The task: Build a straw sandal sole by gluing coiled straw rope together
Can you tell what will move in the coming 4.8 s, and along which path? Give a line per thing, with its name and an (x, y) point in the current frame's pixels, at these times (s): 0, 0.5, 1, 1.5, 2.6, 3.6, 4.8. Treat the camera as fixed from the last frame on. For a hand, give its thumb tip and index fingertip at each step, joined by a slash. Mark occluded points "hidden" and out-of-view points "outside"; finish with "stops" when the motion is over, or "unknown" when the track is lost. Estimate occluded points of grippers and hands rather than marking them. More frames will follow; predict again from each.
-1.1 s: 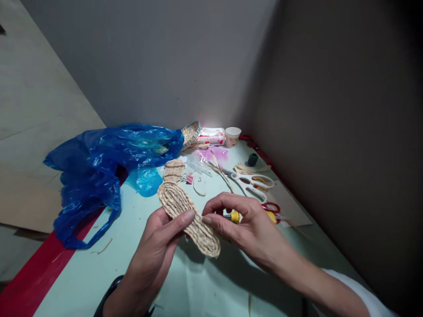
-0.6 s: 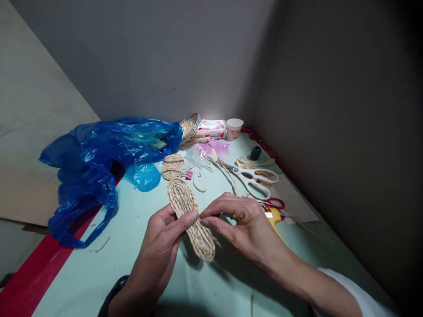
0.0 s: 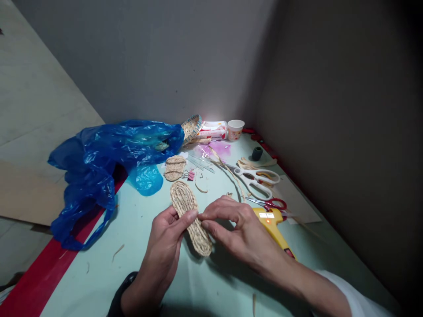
coiled straw sole with braided rope tail: (191, 219) (188, 213) (187, 212) (196, 214) (199, 215) (203, 212) (199, 209)
left hand: (199, 205)/(200, 200) (197, 203)/(194, 192) (198, 202)/(194, 195) (207, 206)/(203, 196) (203, 204)/(208, 196) (215, 216)/(209, 198) (216, 212)/(212, 211)
right hand: (204, 220)/(197, 224) (208, 217)/(193, 214) (203, 222)/(190, 219) (205, 212)/(204, 218) (205, 216)/(210, 205) (207, 208)/(210, 206) (231, 177)/(226, 184)

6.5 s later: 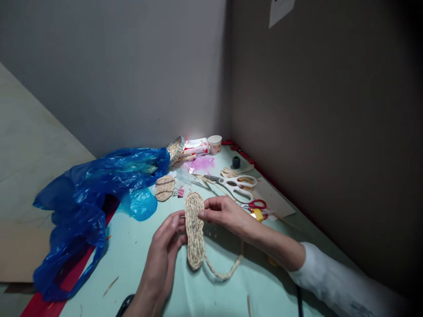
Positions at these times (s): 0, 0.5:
left hand: (182, 215)/(188, 214) (119, 224)/(123, 221)

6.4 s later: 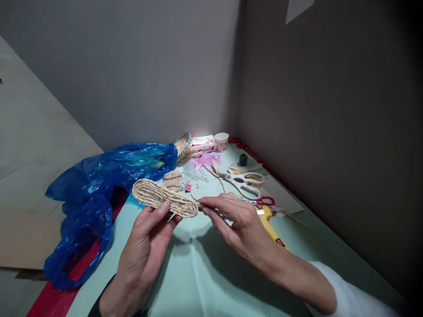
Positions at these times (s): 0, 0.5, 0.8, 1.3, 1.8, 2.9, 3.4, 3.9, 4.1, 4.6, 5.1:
coiled straw sole with braided rope tail: (165, 199) (175, 204) (177, 218) (182, 237) (194, 253) (183, 298) (176, 293) (168, 287) (136, 233) (169, 232) (184, 250)
yellow hot glue gun: (264, 216) (264, 216) (264, 216) (264, 216) (264, 216) (264, 216) (258, 220) (272, 214) (279, 208) (224, 154) (183, 149)
left hand: (170, 200)/(168, 190) (180, 206)/(174, 198) (162, 215)/(166, 206) (182, 235)/(185, 228) (195, 249)/(203, 246) (188, 274)/(192, 273) unknown
right hand: (205, 211)/(197, 206) (205, 214)/(204, 206) (209, 214)/(205, 211) (211, 219)/(207, 222) (214, 220)/(208, 219) (205, 230)/(199, 220) (258, 236)/(270, 236) (273, 230)/(277, 230) (278, 224)/(283, 231) (213, 176)/(203, 171) (181, 166)/(181, 164)

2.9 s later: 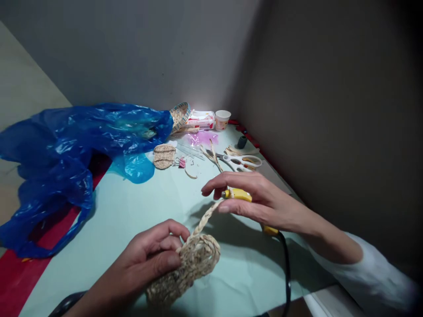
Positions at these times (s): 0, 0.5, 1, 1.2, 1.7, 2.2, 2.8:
coiled straw sole with braided rope tail: (184, 269) (178, 265) (172, 261) (126, 203) (168, 205) (186, 223) (187, 215)
yellow hot glue gun: (246, 197) (252, 199) (268, 194) (280, 189) (259, 112) (191, 109) (205, 128)
right hand: (214, 205)/(205, 193) (250, 214)/(261, 214) (269, 209)/(270, 209) (278, 203)/(277, 210) (243, 141)/(225, 135) (189, 130)/(187, 129) (204, 138)/(196, 135)

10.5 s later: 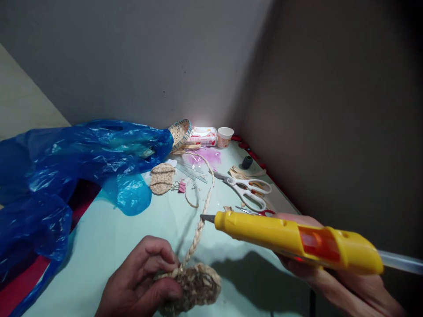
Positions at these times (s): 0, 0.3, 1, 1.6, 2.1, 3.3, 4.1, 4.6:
coiled straw sole with braided rope tail: hidden (184, 277) (171, 286) (177, 300) (174, 282) (176, 272) (181, 262) (185, 262)
yellow hot glue gun: hidden (320, 213) (263, 241) (258, 256) stops

